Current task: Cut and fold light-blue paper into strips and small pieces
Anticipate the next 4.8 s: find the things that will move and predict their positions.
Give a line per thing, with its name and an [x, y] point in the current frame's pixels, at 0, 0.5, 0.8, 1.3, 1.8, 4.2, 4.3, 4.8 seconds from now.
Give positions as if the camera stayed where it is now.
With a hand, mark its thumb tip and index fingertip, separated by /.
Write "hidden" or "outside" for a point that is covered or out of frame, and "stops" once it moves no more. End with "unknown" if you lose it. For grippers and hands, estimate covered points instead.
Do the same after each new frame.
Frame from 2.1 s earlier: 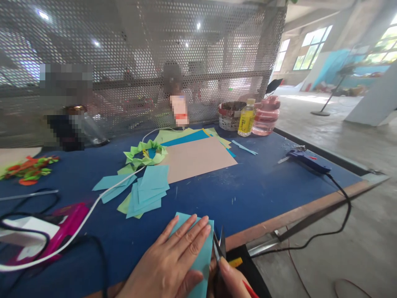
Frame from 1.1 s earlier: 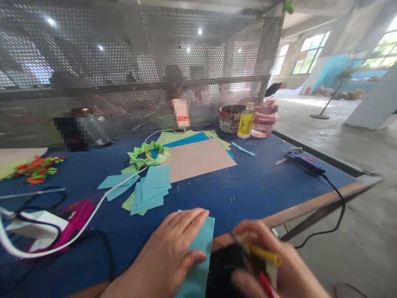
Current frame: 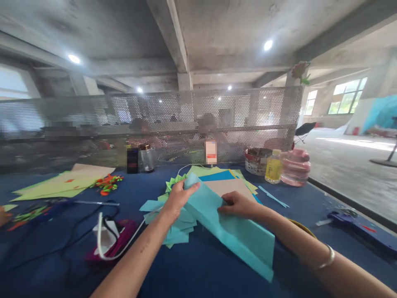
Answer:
folded light-blue paper strip: [226, 225] [227, 215] [228, 212] [226, 214] [224, 214] [254, 190] [253, 192] [229, 212]
left hand: [203, 184]/[199, 185] [200, 187]/[199, 189] [202, 189]/[206, 195] [215, 203]/[220, 192] [210, 195]/[211, 198] [207, 210]/[216, 213] [203, 212]/[215, 214] [208, 188]/[216, 191]
right hand: [218, 211]/[227, 213] [222, 198]/[233, 205] [224, 194]/[227, 202] [222, 197]/[221, 195] unknown

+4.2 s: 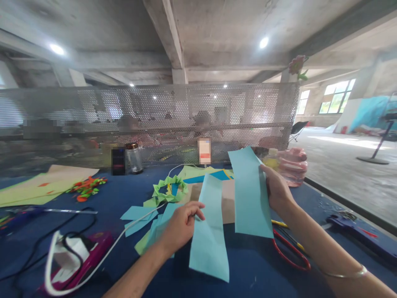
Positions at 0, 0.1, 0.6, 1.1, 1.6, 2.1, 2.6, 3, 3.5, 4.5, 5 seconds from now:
folded light-blue paper strip: [250, 193] [249, 195] [222, 222] [242, 177] [216, 211] [204, 225] [204, 226] [206, 223] [203, 222] [203, 224] [211, 229]
flat light-blue paper strip: [210, 230] [196, 261] stops
left hand: [196, 218]/[207, 222] [192, 220]/[206, 222] [197, 193]/[207, 196] [198, 198]/[205, 199] [189, 189]/[208, 198] [206, 212]/[210, 210] [207, 212]/[212, 211] [206, 210]/[210, 208] [202, 204]/[208, 207] [200, 200]/[205, 202] [206, 208]/[214, 210]
right hand: [258, 167]/[254, 169] [255, 167]/[253, 170] [228, 187]/[229, 189] [258, 165]/[262, 164] [233, 197]/[230, 206] [230, 206]/[220, 205] [215, 205]/[215, 202] [216, 205]/[219, 213] [217, 204]/[219, 211] [217, 201]/[216, 208] [227, 190]/[227, 198]

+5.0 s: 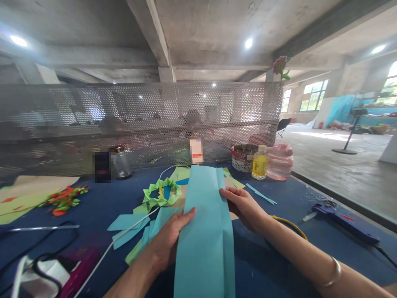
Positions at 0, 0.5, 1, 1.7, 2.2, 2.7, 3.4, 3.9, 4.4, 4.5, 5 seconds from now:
scissors with red and yellow handles: [284, 223] [284, 223] [284, 223] [284, 223] [264, 227] [242, 218] [205, 223] stops
folded light-blue paper strip: [206, 230] [212, 234] [212, 238] [202, 228] [201, 221] [185, 201] [179, 195] [183, 197] stops
left hand: [200, 209]/[209, 210] [215, 244]/[219, 226] [212, 235]/[216, 216] [203, 217]/[206, 213] [199, 215]/[201, 210] [182, 199]/[187, 193] [171, 193]/[176, 184] [175, 195]/[180, 186] stops
right hand: [220, 189]/[221, 197] [225, 185]/[230, 192] [222, 187]/[222, 192] [228, 192]/[226, 186] [282, 235]/[274, 226] [244, 218]/[242, 207] [212, 223]/[216, 222] [210, 226]/[218, 225] stops

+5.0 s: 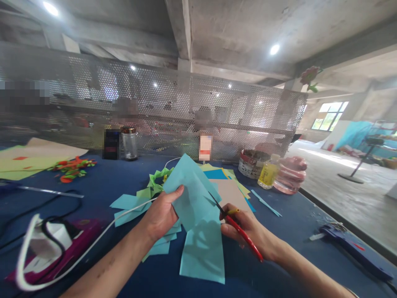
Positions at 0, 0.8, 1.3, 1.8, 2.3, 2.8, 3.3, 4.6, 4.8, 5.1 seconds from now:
folded light-blue paper strip: [192, 190] [192, 191] [192, 192] [191, 193] [195, 197] [196, 198] [198, 201] [202, 206] stops
left hand: [185, 186]/[191, 179] [186, 187]/[191, 178] [192, 188]/[192, 180] [197, 194]/[193, 187] [203, 198]/[200, 190] [203, 199]/[201, 192] [205, 203]/[203, 194] [212, 212]/[211, 198] [213, 213]/[213, 198] [213, 213]/[214, 200]
right hand: [219, 225]/[225, 224] [219, 221]/[228, 231] [217, 222]/[228, 230] [218, 227]/[231, 232] [223, 225]/[230, 234] [222, 224]/[232, 236] [221, 226]/[226, 223] [223, 222]/[221, 202] stops

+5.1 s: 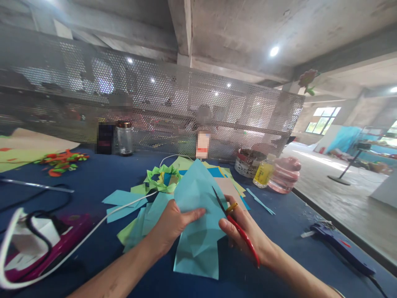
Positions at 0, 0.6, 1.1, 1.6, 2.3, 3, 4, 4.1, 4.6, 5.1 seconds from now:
folded light-blue paper strip: [200, 204] [200, 205] [200, 206] [201, 209] [201, 210] [198, 217] [202, 221] stops
left hand: [210, 210]/[211, 197] [212, 211]/[212, 199] [212, 211]/[211, 200] [214, 215]/[214, 202] [213, 214]/[213, 205] [197, 195]/[197, 190] [204, 200]/[201, 194] [204, 199]/[201, 194] [206, 203]/[205, 195] [206, 204]/[204, 197]
right hand: [218, 218]/[217, 200] [219, 218]/[216, 202] [217, 216]/[216, 209] [218, 213]/[219, 199] [216, 214]/[217, 206] [212, 224]/[215, 210] [214, 220]/[215, 214] [215, 220]/[215, 216] [217, 219]/[215, 216] [215, 220]/[217, 222]

